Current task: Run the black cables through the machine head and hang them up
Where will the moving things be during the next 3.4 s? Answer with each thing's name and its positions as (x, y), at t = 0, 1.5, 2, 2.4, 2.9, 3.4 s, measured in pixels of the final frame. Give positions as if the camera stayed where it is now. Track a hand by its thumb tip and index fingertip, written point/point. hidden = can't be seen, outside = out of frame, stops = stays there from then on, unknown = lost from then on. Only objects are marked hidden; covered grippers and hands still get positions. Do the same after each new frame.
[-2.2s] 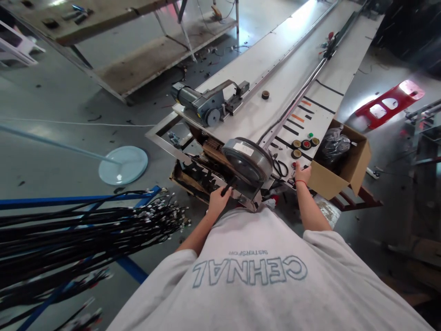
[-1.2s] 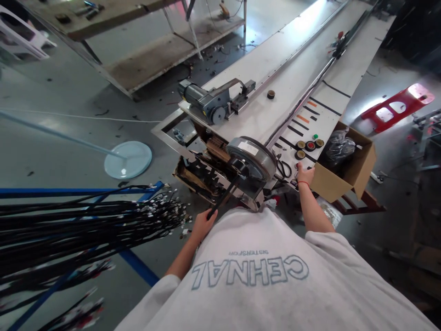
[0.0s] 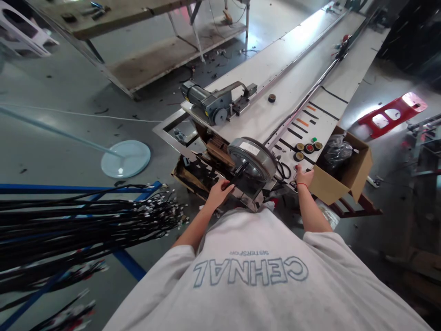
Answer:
left hand: (234, 185)/(232, 184) (240, 180)/(236, 183) (232, 187)/(230, 192) (234, 184)/(232, 186) (234, 182)/(234, 191) (229, 194)/(229, 202)

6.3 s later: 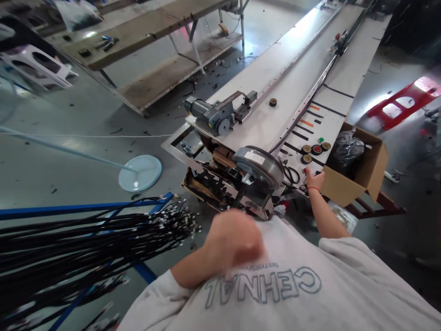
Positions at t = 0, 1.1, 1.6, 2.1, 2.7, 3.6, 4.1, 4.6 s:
black wrapped cable: (247, 177) (237, 200) (240, 194) (239, 200) (246, 190) (243, 184) (242, 189) (251, 179)
left hand: (248, 221)/(249, 211) (237, 205)/(235, 210) (244, 196)/(243, 197) (238, 208)/(238, 214) (245, 189)/(246, 198) (242, 180)/(246, 183) (245, 188)/(245, 183) (258, 180)/(254, 184)
right hand: (306, 167)/(318, 170) (306, 166)/(318, 169) (307, 166)/(319, 169) (306, 167)/(318, 169) (307, 166)/(318, 169) (282, 144)/(285, 142) (277, 143)/(263, 155) (270, 145)/(265, 157)

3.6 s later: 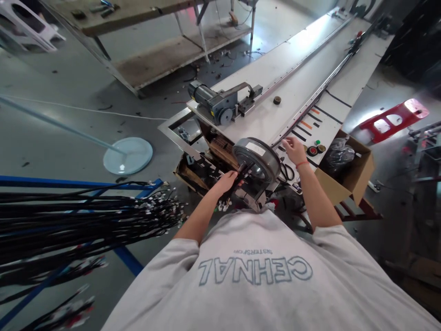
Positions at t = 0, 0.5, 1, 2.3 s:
black wrapped cable: (240, 175) (239, 179) (248, 171) (228, 171)
left hand: (239, 172)/(242, 176) (241, 179)/(242, 175) (255, 174)/(250, 177) (230, 166)/(226, 175)
right hand: (282, 141)/(284, 140) (278, 139)/(262, 150) (270, 141)/(264, 153) (284, 171)/(289, 179)

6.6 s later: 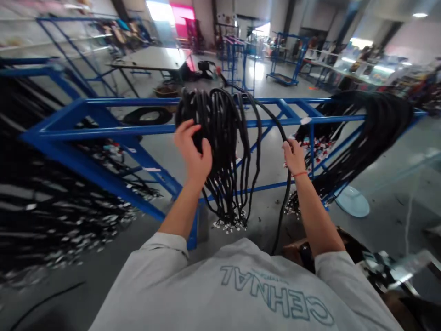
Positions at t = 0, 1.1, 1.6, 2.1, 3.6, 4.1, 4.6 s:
bundle of black cables: (219, 143) (221, 146) (247, 146) (281, 141) (320, 116) stops
blue rack, partly filled with cables: (255, 124) (264, 125) (216, 132) (244, 131) (265, 147) (288, 120) (274, 112)
left hand: (205, 141)/(198, 132) (169, 119)/(173, 130) (164, 125)/(164, 130) (209, 129)/(204, 122) unknown

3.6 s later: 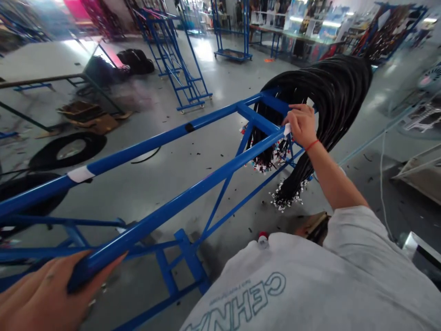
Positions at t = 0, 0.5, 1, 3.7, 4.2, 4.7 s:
blue rack, partly filled with cables: (224, 172) (240, 133) (209, 141) (187, 90) (167, 75) (82, 82)
right hand: (292, 105)/(289, 112) (297, 85)/(288, 93) (221, 143)/(210, 137) (138, 82)/(149, 67) (118, 81)/(124, 63) outside

